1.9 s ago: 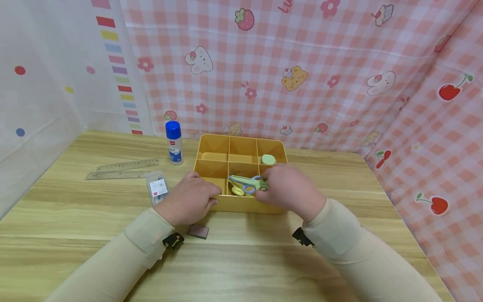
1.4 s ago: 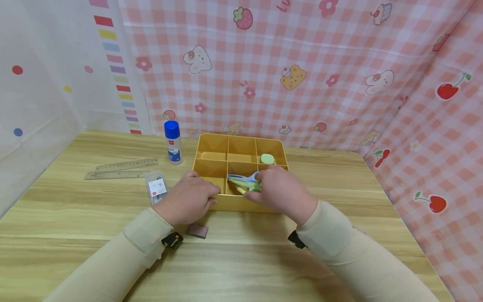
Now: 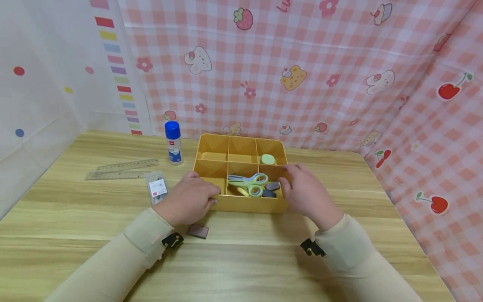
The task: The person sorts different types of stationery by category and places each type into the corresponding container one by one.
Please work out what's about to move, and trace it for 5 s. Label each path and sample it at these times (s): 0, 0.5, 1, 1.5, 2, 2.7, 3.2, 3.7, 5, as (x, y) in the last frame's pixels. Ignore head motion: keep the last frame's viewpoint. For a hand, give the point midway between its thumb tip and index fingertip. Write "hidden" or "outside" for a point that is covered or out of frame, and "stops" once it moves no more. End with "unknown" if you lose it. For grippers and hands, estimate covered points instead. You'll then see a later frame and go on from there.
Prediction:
pinkish-gray eraser: (198, 232) (198, 232) (198, 232) (198, 232) (198, 232) (199, 231) (200, 233) (202, 232) (248, 199)
left hand: (216, 201) (216, 201) (216, 201) (216, 201) (217, 188) (206, 230) (206, 231) (208, 229) (251, 198)
right hand: (279, 172) (283, 174) (284, 177) (283, 185) stops

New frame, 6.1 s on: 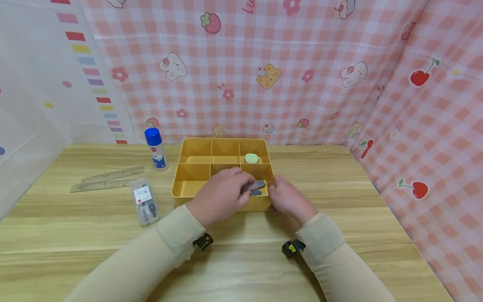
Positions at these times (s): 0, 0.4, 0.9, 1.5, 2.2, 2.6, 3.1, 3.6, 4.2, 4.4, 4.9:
pinkish-gray eraser: (251, 187) (255, 186) (258, 185) (260, 186) (251, 189) (246, 191) stops
clear plastic compass case: (144, 202) (144, 202) (144, 202) (144, 202) (144, 202) (144, 202) (144, 202) (148, 201) (148, 199) (150, 195) (152, 184)
left hand: (250, 187) (254, 185) (256, 184) (258, 186) (257, 185) (243, 182) (163, 173) (151, 194) (153, 196) (152, 194) (154, 187)

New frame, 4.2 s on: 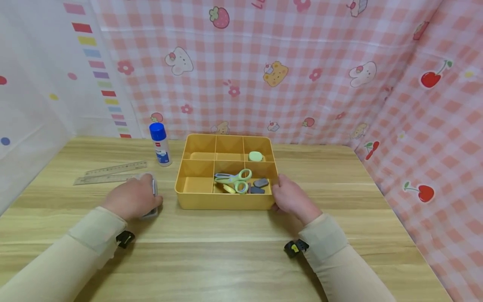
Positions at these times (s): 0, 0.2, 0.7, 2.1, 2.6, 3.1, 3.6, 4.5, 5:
clear plastic compass case: (152, 195) (154, 191) (156, 180) (189, 130) (217, 121) (237, 119) (243, 125) (239, 143) (243, 148)
left hand: (157, 191) (156, 190) (158, 182) (191, 128) (220, 118) (237, 118) (242, 125) (239, 142) (244, 144)

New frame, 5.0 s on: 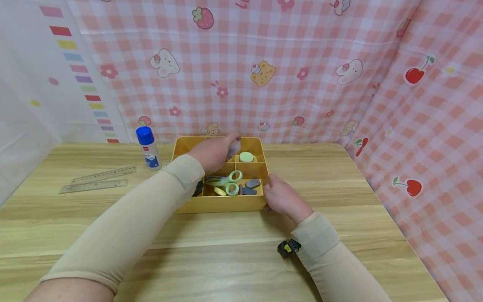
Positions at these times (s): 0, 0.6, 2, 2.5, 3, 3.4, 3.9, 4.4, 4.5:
left hand: (234, 145) (234, 146) (160, 129) (158, 135) (161, 140) (163, 140) (159, 139) (159, 136) (159, 131)

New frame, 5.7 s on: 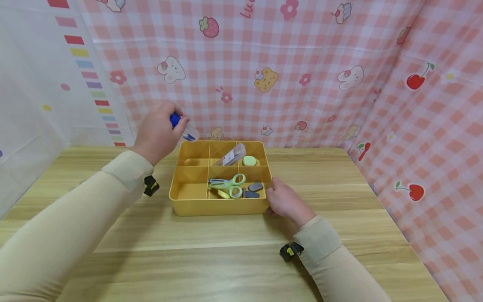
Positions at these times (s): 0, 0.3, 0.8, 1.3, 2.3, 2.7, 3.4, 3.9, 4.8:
glue bottle with blue cap: (183, 128) (191, 133) (193, 140) (193, 145) (193, 152) stops
left hand: (186, 120) (194, 127) (196, 134) (197, 136) (198, 141) (198, 144) (198, 151) (199, 144) (157, 148)

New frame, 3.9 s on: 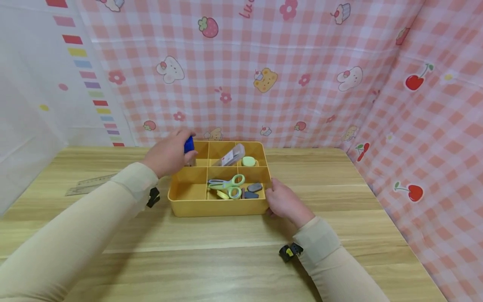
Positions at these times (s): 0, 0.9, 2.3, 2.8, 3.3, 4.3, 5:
transparent ruler: (97, 180) hidden (118, 175) (119, 175) (118, 173) (117, 168) (116, 168)
left hand: (198, 144) (156, 149) (120, 177) (118, 177) (118, 176) (114, 173) (113, 169)

